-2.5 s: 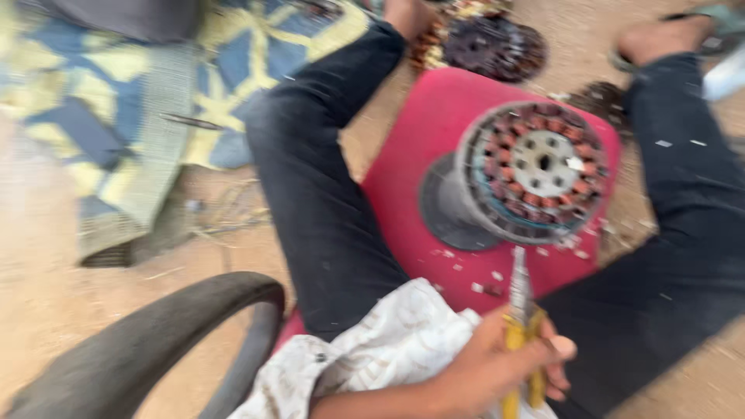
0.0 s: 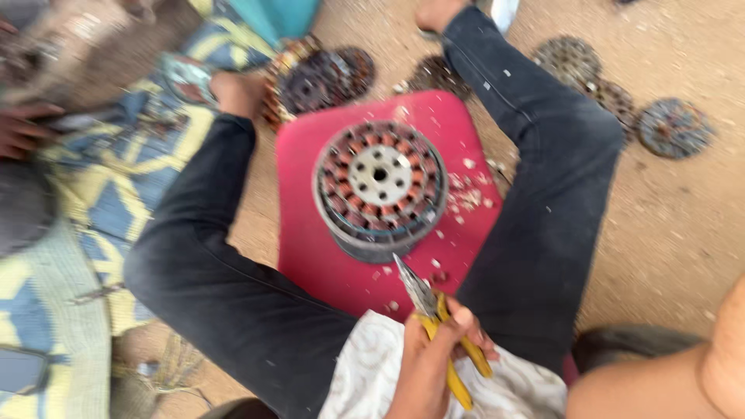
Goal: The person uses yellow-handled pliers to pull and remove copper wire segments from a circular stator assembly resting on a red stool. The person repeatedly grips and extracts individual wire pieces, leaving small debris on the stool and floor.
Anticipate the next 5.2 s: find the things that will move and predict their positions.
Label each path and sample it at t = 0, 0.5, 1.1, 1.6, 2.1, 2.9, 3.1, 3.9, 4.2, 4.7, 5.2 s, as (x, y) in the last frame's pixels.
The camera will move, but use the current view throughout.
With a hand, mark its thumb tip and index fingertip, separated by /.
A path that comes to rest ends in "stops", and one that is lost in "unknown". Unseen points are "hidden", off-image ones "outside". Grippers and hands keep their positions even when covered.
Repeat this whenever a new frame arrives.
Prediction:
yellow-handled pliers: (430, 314) (436, 312) (442, 312) (419, 306) (471, 250) (452, 229) (452, 228) (436, 235) (441, 233) (448, 239) (464, 254)
copper-wound stator on grey spool: (380, 178) (380, 178) (380, 178) (380, 178) (380, 178) (393, 179) (397, 177) (387, 175) (384, 179) (369, 171) (392, 176)
left hand: (458, 312)/(460, 320) (465, 313)/(464, 320) (475, 312)/(470, 316) (390, 286)/(435, 264) (432, 243)/(414, 127) (437, 235)/(427, 141) (424, 173)/(430, 138) (409, 118)/(403, 106) (431, 192)/(430, 146) (478, 186)/(452, 179) (412, 122)/(384, 103)

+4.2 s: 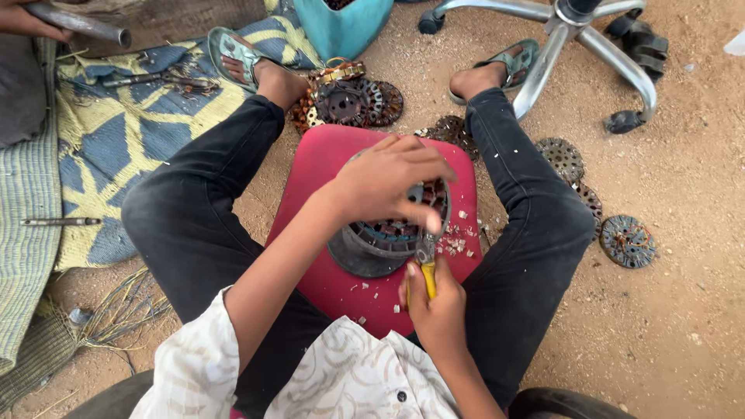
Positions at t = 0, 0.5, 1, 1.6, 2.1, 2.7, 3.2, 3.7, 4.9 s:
yellow-handled pliers: (427, 263) (436, 268) (445, 285) (429, 262) (437, 273) (429, 273) (417, 249) (417, 256) (419, 259)
copper-wound stator on grey spool: (398, 200) (393, 188) (402, 201) (402, 205) (385, 185) (402, 195) (399, 199) stops
left hand: (437, 222)/(444, 186) (481, 227)/(458, 217) (432, 161)/(414, 138) (425, 160)/(415, 144) (465, 254)/(437, 197) (432, 127)/(404, 130) (432, 148)/(427, 146) (443, 163)/(434, 160) (442, 156)/(428, 177)
right hand: (411, 268)/(411, 275) (428, 274)/(418, 274) (437, 293)/(454, 279) (417, 270)/(431, 259) (419, 265)/(430, 262) (428, 296)/(436, 270) (415, 265)/(422, 249) (413, 269)/(426, 244) (402, 261)/(423, 264)

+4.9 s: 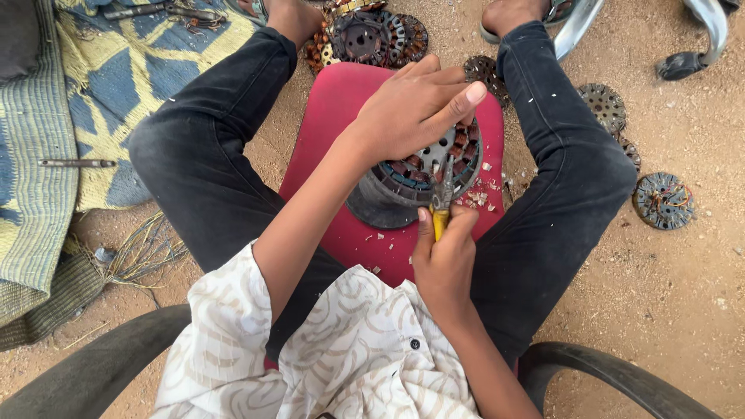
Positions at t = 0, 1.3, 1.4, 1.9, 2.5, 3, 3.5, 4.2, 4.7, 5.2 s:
yellow-handled pliers: (440, 211) (466, 215) (450, 217) (446, 228) (471, 237) (483, 224) (495, 232) (470, 207) (485, 218) (476, 224)
copper-wound stator on grey spool: (427, 147) (425, 135) (425, 136) (422, 134) (426, 141) (427, 140) (431, 145) (427, 147) (419, 134) (428, 147)
bunch of copper wire pieces: hidden hidden hidden hidden hidden hidden hidden hidden (461, 178) (463, 106)
left hand: (477, 93)/(456, 120) (467, 83)/(441, 68) (461, 89)/(441, 71) (451, 91)/(425, 81) (431, 92)/(403, 86) (428, 88)/(405, 83) (454, 101)/(455, 94) (479, 113)/(470, 102) (500, 218)/(480, 175) (487, 118)/(472, 100)
right hand: (421, 212)/(444, 216) (483, 240)/(487, 212) (470, 239)/(473, 213) (461, 252)/(464, 229) (482, 264)/(488, 238) (502, 251)/(508, 227) (513, 255)/(520, 232) (456, 212)/(473, 203) (469, 231)/(477, 216) (479, 243)/(491, 210)

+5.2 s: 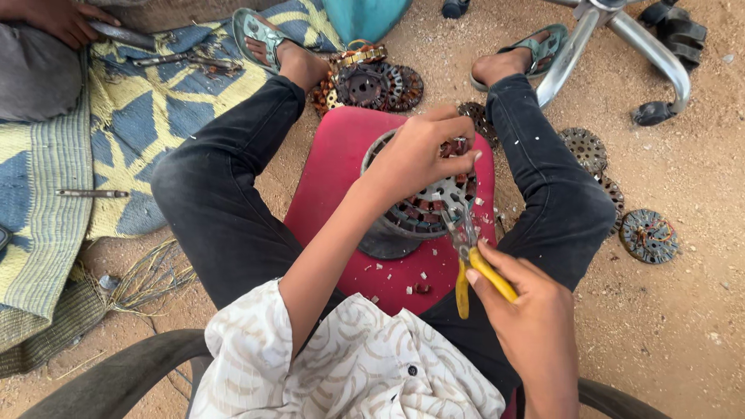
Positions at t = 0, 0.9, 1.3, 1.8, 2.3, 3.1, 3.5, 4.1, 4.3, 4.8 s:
yellow-handled pliers: (469, 255) (445, 245) (457, 252) (454, 265) (463, 273) (456, 263) (445, 246) (440, 252) (442, 251) (432, 254)
bunch of copper wire pieces: (454, 148) (447, 144) (466, 190) (434, 130) (442, 123) (440, 126) (441, 126) (452, 131) (452, 129) (442, 133)
left hand: (476, 159)/(462, 143) (472, 153)/(455, 150) (496, 188)/(468, 182) (459, 125)/(444, 118) (470, 127)/(450, 127) (462, 128)/(440, 128) (463, 129)/(443, 128) (473, 135)/(454, 129) (474, 136)/(453, 129) (462, 141)/(445, 132)
right hand: (472, 272)/(482, 241) (430, 244)/(446, 235) (441, 248)/(455, 230) (454, 280)/(467, 248) (469, 287)/(479, 262) (458, 281)/(466, 260) (445, 261)/(456, 247) (427, 261)/(446, 268) (431, 260)/(451, 274) (416, 254)/(431, 257)

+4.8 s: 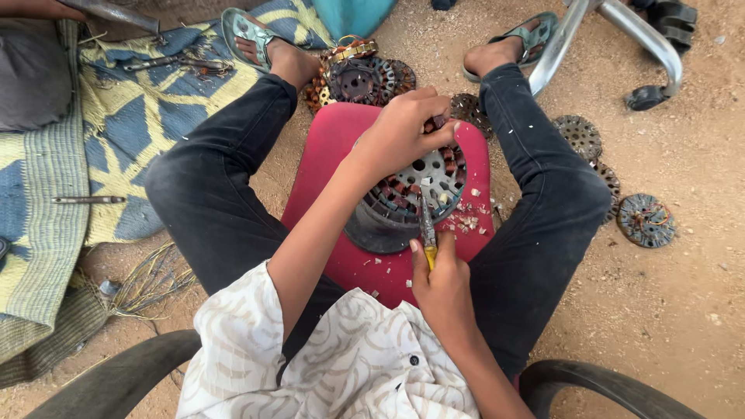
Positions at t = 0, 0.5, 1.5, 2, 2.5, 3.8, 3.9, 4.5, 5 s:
yellow-handled pliers: (430, 244) (432, 262) (435, 229) (429, 226) (432, 231) (406, 267) (397, 278) (358, 297) (358, 297)
bunch of copper wire pieces: (434, 123) (438, 117) (444, 103) (452, 107) (455, 111) (361, 210) (343, 204) (344, 211) (422, 284)
left hand: (455, 130)/(438, 122) (428, 153)/(440, 178) (475, 109)/(453, 115) (479, 113)/(457, 119) (484, 119)/(460, 123) (383, 190)/(377, 201) (363, 182)/(358, 194) (376, 198)/(372, 209) (439, 249)/(436, 250)
right hand: (413, 246)/(429, 248) (417, 259)/(421, 262) (443, 236)/(443, 226) (436, 237)/(444, 224) (424, 239)/(413, 248) (393, 280)/(410, 283) (392, 290)/(404, 291) (419, 255)/(400, 248) (453, 248)/(428, 239)

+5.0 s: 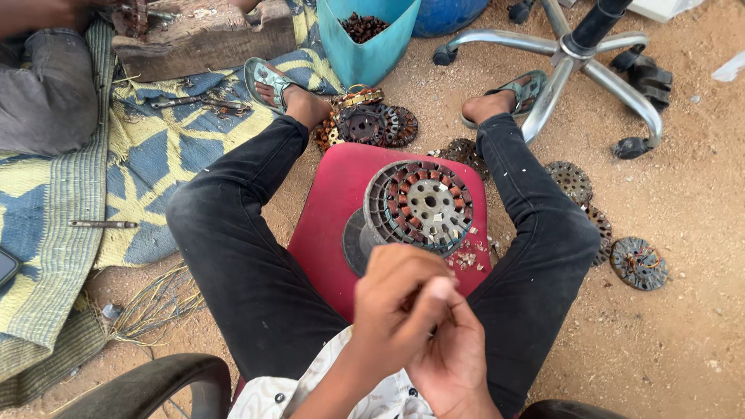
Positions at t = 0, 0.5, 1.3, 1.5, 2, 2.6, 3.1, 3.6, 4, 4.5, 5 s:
yellow-handled pliers: (363, 318) (363, 318) (368, 293) (400, 273) (463, 275) (498, 269) (497, 263) (482, 264) (471, 258) (476, 238) (462, 247)
copper-wound stator on grey spool: (426, 204) (426, 204) (426, 204) (426, 204) (429, 211) (419, 208) (409, 198) (401, 202) (398, 205) stops
bunch of copper wire pieces: (421, 314) outside hidden hidden hidden hidden hidden hidden hidden hidden hidden
left hand: (437, 278)/(434, 280) (344, 236)/(340, 237) (355, 314)/(346, 311) (383, 299)/(372, 286) (409, 248)/(461, 169) (442, 261)/(439, 173) (449, 247)/(425, 162) (422, 207)/(386, 157) (424, 173)/(428, 156) (423, 171)/(423, 167) (421, 164)/(418, 166)
right hand: (451, 282)/(427, 273) outside (382, 328)/(396, 346) (399, 307)/(396, 308) (490, 301)/(485, 304) (515, 294)/(514, 296) (509, 290)/(509, 295) (495, 291)/(496, 287) (491, 284)/(493, 277) (491, 250)/(499, 240) (485, 247)/(478, 235)

